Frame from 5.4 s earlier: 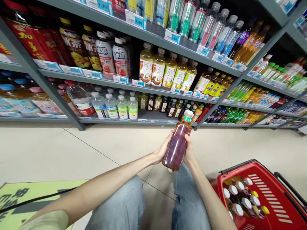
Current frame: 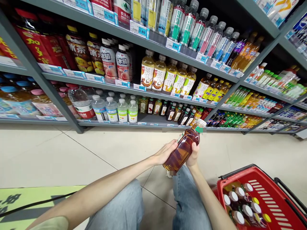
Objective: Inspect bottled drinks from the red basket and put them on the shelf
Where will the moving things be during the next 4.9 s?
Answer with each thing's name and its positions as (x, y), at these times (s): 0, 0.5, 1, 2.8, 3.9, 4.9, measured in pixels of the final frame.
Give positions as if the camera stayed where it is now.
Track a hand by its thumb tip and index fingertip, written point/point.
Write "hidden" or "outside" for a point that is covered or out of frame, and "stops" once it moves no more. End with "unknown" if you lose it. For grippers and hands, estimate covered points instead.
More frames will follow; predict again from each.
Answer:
dark red tea bottle with white cap and horse label: (183, 149) (183, 149) (184, 157) (172, 147) (167, 159) (169, 159)

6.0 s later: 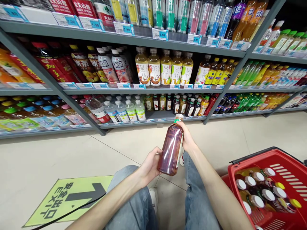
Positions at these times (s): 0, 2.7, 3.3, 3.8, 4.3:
left hand: (163, 151)/(173, 157) (166, 149)/(174, 158) (165, 150)/(175, 156) (165, 149)/(172, 154) (170, 154)/(172, 154)

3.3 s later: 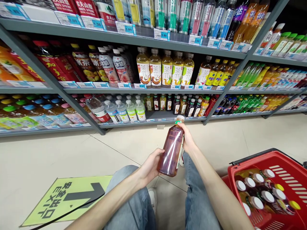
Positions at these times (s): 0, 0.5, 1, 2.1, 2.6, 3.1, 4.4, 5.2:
dark red tea bottle with white cap and horse label: (172, 148) (173, 148) (172, 149) (176, 152) (182, 154) (176, 159) stops
left hand: (165, 150)/(175, 157) (165, 149)/(172, 155) (170, 154)/(172, 154) (177, 160)/(172, 154) (181, 175)/(180, 157) (181, 186)/(179, 167) (181, 181)/(178, 165) (181, 181)/(177, 164)
right hand: (178, 122)/(176, 128) (182, 119)/(175, 124) (182, 120)/(174, 125) (177, 127)/(175, 130) (192, 129)/(188, 129) (178, 132)/(176, 132) (180, 125)/(180, 131) (181, 124)/(182, 129)

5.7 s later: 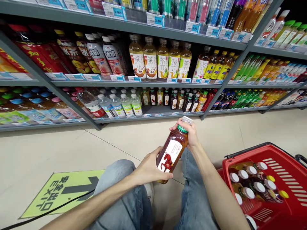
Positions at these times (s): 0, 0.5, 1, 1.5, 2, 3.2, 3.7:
dark red tea bottle with white cap and horse label: (173, 151) (175, 156) (172, 158) (164, 148) (167, 139) (175, 148) (169, 136)
left hand: (172, 177)/(168, 156) (175, 176)/(172, 161) (172, 171)/(180, 151) (170, 161)/(165, 143) (159, 152)/(157, 134) (181, 145)/(185, 134) (168, 132)/(173, 127)
right hand: (178, 122)/(178, 123) (185, 122)/(182, 122) (188, 121)/(184, 123) (167, 122)/(170, 122) (178, 123)/(178, 123) (170, 138)/(172, 133) (171, 149)/(171, 135)

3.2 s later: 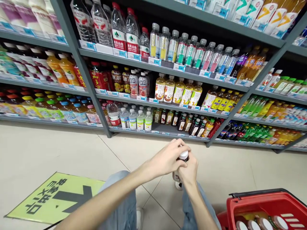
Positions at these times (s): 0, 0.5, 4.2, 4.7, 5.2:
dark red tea bottle with white cap and horse label: (181, 166) (176, 155) (166, 119) stops
left hand: (186, 165)/(192, 155) (175, 151)/(180, 147) (178, 155)/(177, 151) unknown
right hand: (177, 156)/(179, 152) (176, 168)/(178, 154) (161, 217)/(161, 198) (171, 191)/(174, 180) (290, 229)/(289, 223)

